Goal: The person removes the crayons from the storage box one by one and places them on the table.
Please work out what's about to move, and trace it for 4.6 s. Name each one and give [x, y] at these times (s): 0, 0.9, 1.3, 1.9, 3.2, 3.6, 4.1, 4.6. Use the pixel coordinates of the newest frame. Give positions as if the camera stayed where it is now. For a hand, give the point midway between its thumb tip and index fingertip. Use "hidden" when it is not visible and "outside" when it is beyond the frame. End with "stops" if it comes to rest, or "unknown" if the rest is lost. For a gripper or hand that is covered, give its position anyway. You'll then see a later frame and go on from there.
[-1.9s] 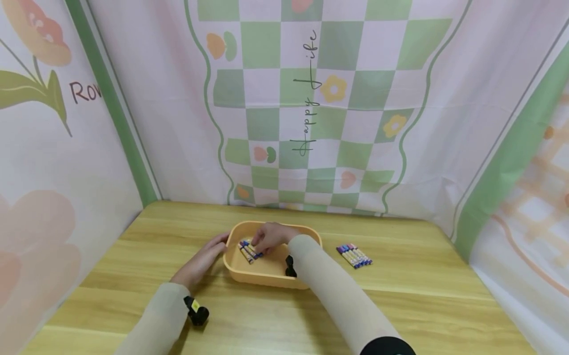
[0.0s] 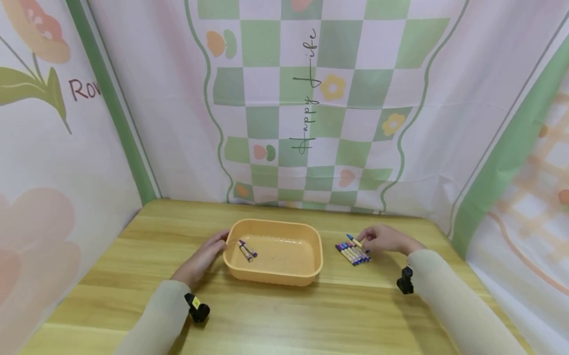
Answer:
blue crayon: [357, 243] [366, 251] stops
right hand: [371, 245] [377, 247] [367, 234] [329, 220] [262, 244] [261, 247] [262, 248] [266, 246]

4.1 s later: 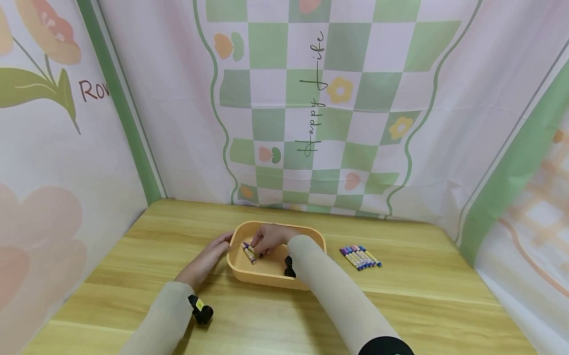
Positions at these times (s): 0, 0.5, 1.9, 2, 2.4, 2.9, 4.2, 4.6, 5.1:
purple crayon: [253, 249] [257, 246] [360, 232] [366, 237] [378, 253] [375, 256] hidden hidden [373, 255]
right hand: [266, 250] [270, 248] [373, 232] [379, 237] [393, 255] [387, 254] [342, 217] [308, 219] [277, 241]

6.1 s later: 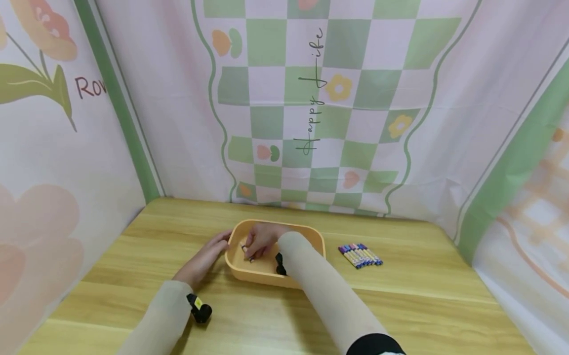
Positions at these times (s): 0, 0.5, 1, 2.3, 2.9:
black-banded crayon: [247, 253] [249, 251] [261, 242] [366, 239] [377, 253]
right hand: [259, 253] [262, 253] [274, 243] [381, 241] [390, 256]

